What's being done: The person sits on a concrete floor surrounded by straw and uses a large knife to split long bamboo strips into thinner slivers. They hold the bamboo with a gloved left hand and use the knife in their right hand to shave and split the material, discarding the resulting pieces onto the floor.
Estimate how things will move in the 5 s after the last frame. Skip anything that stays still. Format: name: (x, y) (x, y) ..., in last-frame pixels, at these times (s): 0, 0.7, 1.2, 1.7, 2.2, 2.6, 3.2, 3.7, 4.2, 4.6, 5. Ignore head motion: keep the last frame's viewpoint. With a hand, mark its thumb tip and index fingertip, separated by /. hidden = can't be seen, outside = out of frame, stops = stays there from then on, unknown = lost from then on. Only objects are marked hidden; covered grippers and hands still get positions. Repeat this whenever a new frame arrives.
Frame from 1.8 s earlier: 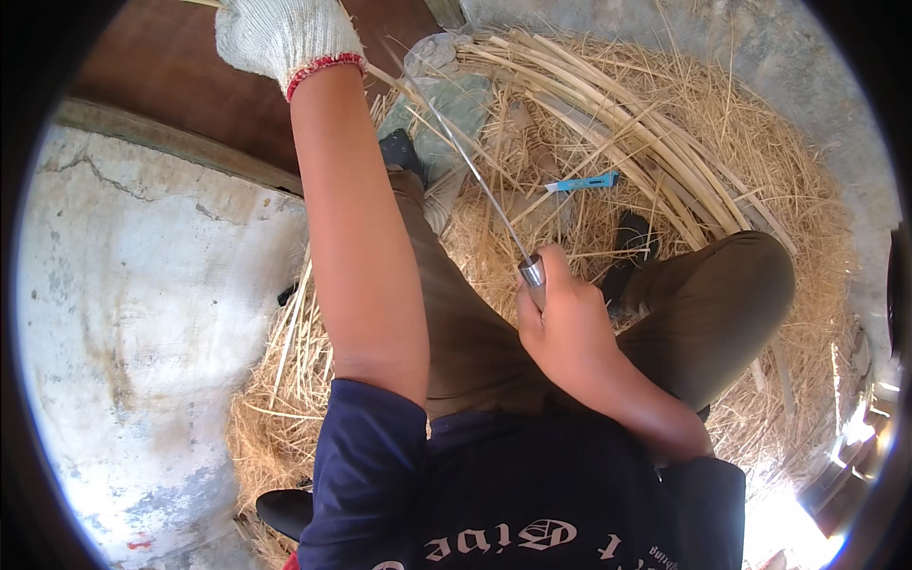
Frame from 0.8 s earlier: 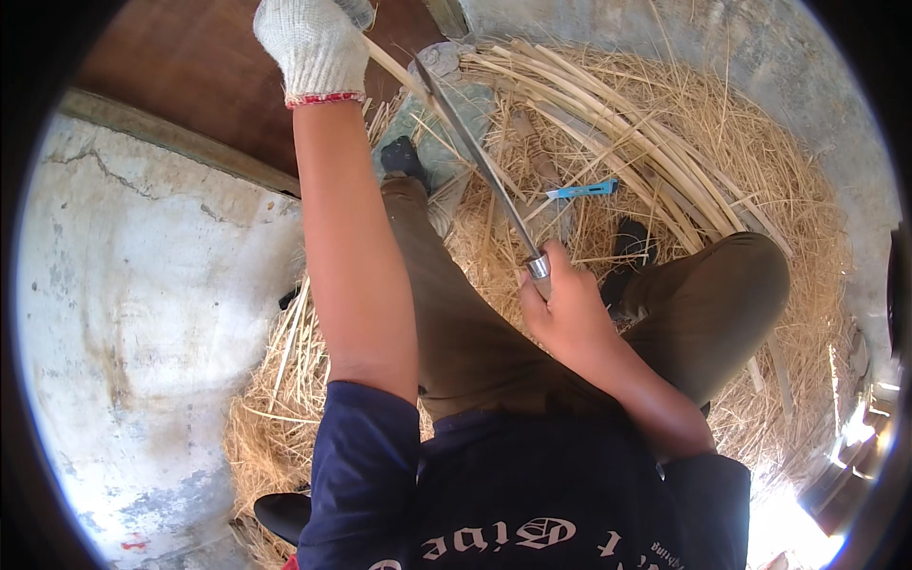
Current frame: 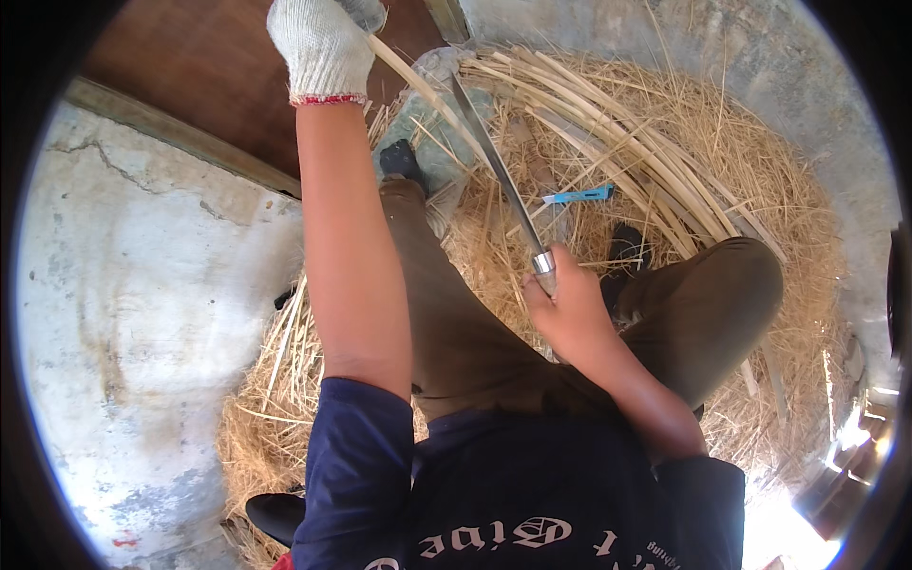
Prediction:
large steel knife with wooden handle: (510, 191) (523, 172) (506, 183) (517, 164) (516, 193) (506, 170) (509, 202) (491, 190) (530, 173) (501, 179) (515, 172)
long bamboo strip: (383, 51) (396, 56) (382, 61) (394, 53) (389, 57) (367, 63) (369, 67) (379, 74) (396, 68) (396, 67) (392, 74)
left hand: outside outside outside outside outside outside/(296, 12) outside/(291, 9) outside/(303, 0) outside outside outside
right hand: (528, 281)/(541, 267) (526, 274)/(538, 255) (528, 274)/(541, 259) (533, 266)/(546, 251) (535, 270)/(547, 259) (528, 271)/(540, 257) (527, 283)/(541, 272) (517, 282)/(528, 265) (544, 268)/(555, 255) (531, 276)/(544, 263) (533, 270)/(546, 259)

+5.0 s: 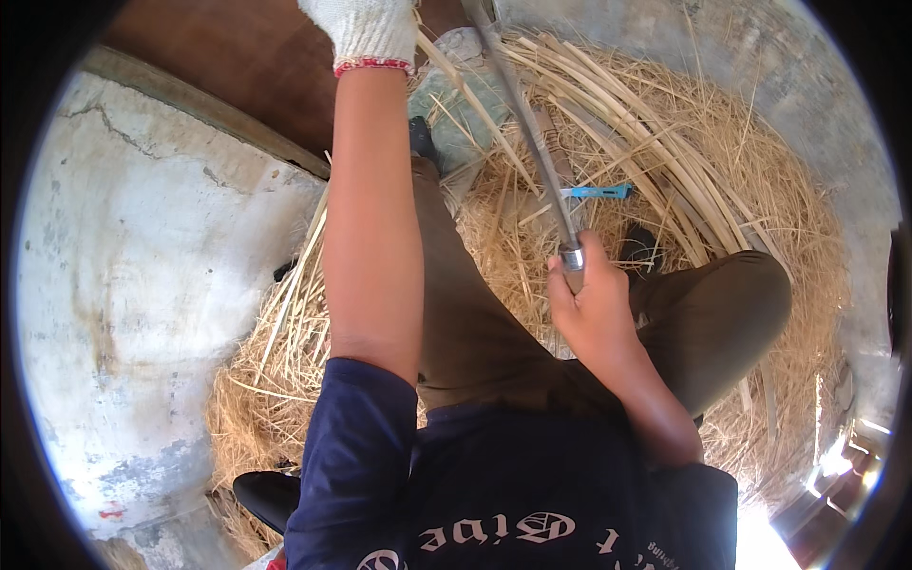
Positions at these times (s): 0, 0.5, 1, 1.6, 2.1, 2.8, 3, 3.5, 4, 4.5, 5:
large steel knife with wooden handle: (544, 164) (535, 180) (540, 198) (536, 154) (532, 194) (501, 197) (526, 209) (516, 204) (530, 219) (543, 216) (489, 201)
long bamboo strip: (428, 47) (406, 44) (415, 39) (394, 44) (408, 41) (434, 94) (440, 97) (438, 103) (423, 106) (329, 220) (312, 216)
left hand: outside outside outside outside outside (303, 44)/(376, 51) (296, 47)/(377, 64) (288, 49)/(372, 73) (241, 73)/(333, 90) (85, 368)/(134, 353) (93, 385)/(140, 364)
right hand: (554, 267)/(567, 257) (557, 268)/(569, 256) (549, 274)/(562, 257) (547, 274)/(562, 263) (547, 273)/(559, 256) (524, 269)/(536, 269) (529, 278)/(537, 295) (530, 287)/(541, 302) (541, 289)/(548, 300) (542, 279)/(546, 288) (535, 271)/(546, 272)

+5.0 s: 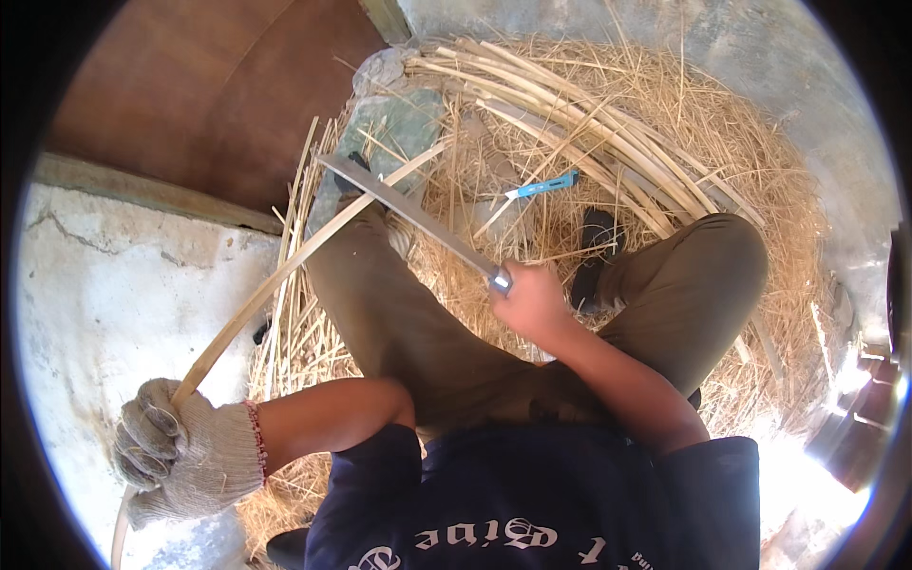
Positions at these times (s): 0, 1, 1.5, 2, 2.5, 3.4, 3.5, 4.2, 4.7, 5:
large steel knife with wooden handle: (432, 228) (451, 201) (486, 199) (495, 209) (503, 203) (458, 219) (452, 228) (446, 227) (464, 204) (433, 254)
long bamboo strip: (258, 298) (247, 329) (254, 329) (250, 342) (237, 264) (199, 175) (197, 176) (283, 203) (276, 205) (285, 209)
left hand: (113, 498)/(147, 472) (129, 512)/(157, 482) (125, 496)/(150, 470) (128, 509)/(159, 491) (82, 354)/(160, 330) (138, 203)/(226, 198) (139, 202)/(224, 198) (139, 207)/(217, 213) (144, 207)/(213, 208) (157, 192)/(214, 202)
right hand: (494, 286)/(505, 284) (500, 272)/(509, 274) (507, 265)/(515, 266) (515, 261)/(524, 260) (498, 273)/(507, 281) (480, 328)/(497, 338) (477, 335)/(495, 345) (481, 324)/(501, 334) (486, 313)/(505, 323) (484, 335)/(501, 340)

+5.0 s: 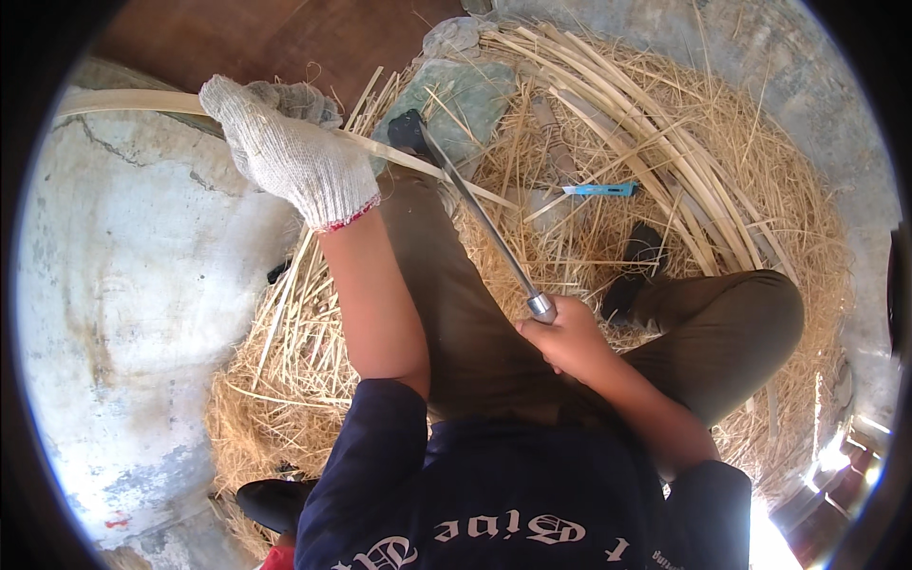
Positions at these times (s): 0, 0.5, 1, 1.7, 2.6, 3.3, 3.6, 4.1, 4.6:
large steel knife with wooden handle: (489, 228) (494, 225) (499, 224) (532, 197) (518, 162) (526, 169) (527, 174) (530, 177) (521, 178)
long bamboo strip: (356, 141) (354, 133) (358, 133) (355, 127) (328, 66) (336, 60) (326, 68) stops
left hand: (209, 90)/(273, 115) (206, 87)/(275, 118) (186, 114)/(274, 127) (197, 102)/(283, 120) (387, 35)/(409, 33) (383, 43)/(428, 36) (373, 44)/(421, 29) (373, 61)/(405, 35) (368, 53)/(402, 31)
right hand: (522, 323)/(538, 333) (522, 322)/(540, 333) (525, 324)/(540, 333) (549, 322)/(563, 324) (550, 363)/(563, 357) (553, 380)/(573, 369) (553, 385)/(574, 374) stops

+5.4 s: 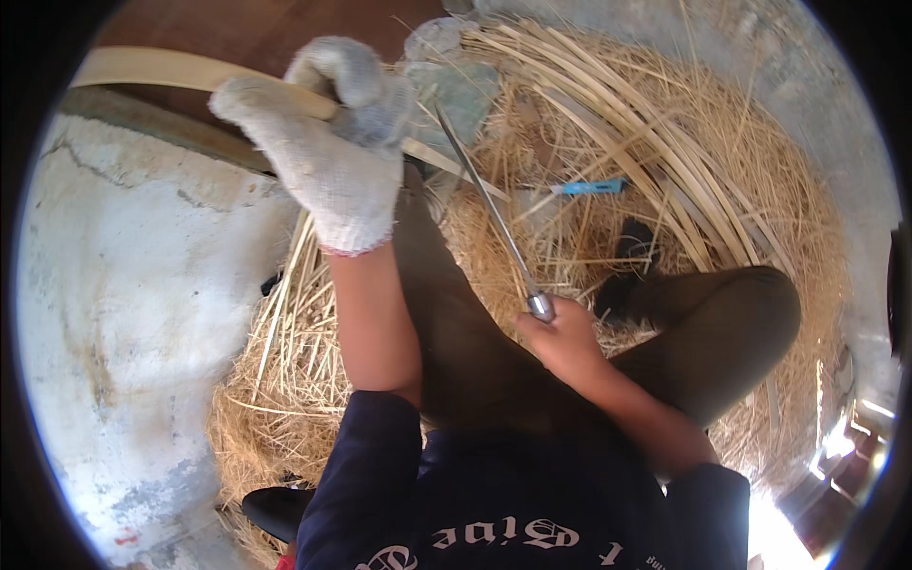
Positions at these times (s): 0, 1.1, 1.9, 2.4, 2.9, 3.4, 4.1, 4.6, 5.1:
large steel knife with wooden handle: (499, 222) (507, 226) (512, 204) (513, 206) (503, 236) (526, 203) (523, 213) (552, 197) (539, 213)
long bamboo strip: (316, 105) (305, 95) (294, 91) (278, 95) (317, 104) (395, 161) (412, 170) (423, 176) (410, 166)
left hand: (197, 132)/(353, 85) (207, 106)/(330, 53) (224, 109)/(314, 82) (223, 101)/(307, 101) (254, 83)/(307, 84) (247, 83)/(300, 85) (279, 64)/(324, 72) (287, 60)/(332, 64) (273, 71)/(322, 77)
right hand: (526, 316)/(539, 327) (545, 319)/(557, 330) (537, 309)/(553, 322) (536, 311)/(551, 325) (527, 325)/(542, 336) (541, 306)/(555, 319) (540, 303)/(550, 315) (535, 301)/(556, 307) (538, 307)/(555, 322)

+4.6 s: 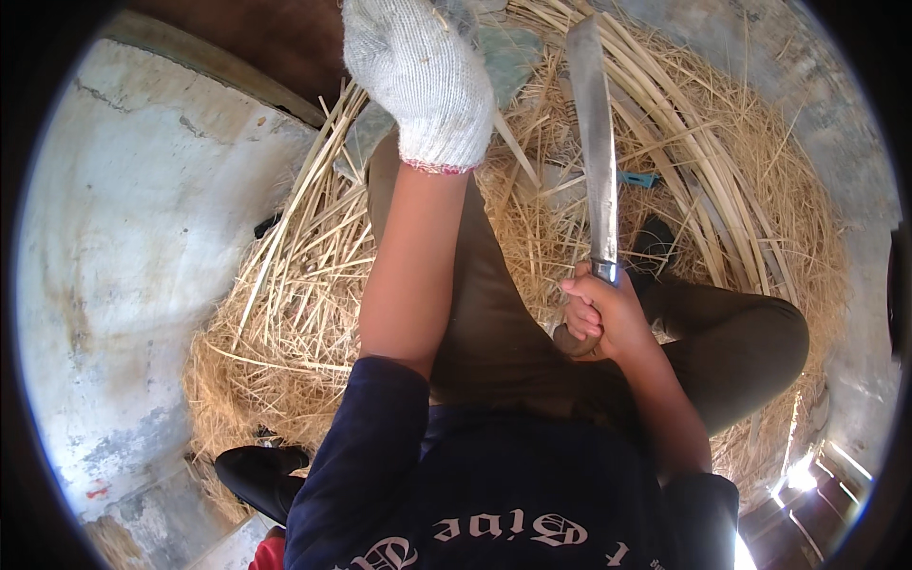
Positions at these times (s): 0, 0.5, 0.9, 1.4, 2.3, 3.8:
large steel knife with wooden handle: (601, 178) (580, 192) (540, 202) (577, 178) (544, 196) (539, 209)
long bamboo strip: (502, 125) (487, 110) (495, 109) (492, 108) (507, 112) (484, 97)
left hand: outside outside outside outside outside outside/(408, 1)
right hand: (567, 282)/(586, 292) (563, 288)/(579, 307) (556, 288)/(567, 299) (556, 293)/(574, 293) (561, 279)/(573, 292) (553, 289)/(563, 298)

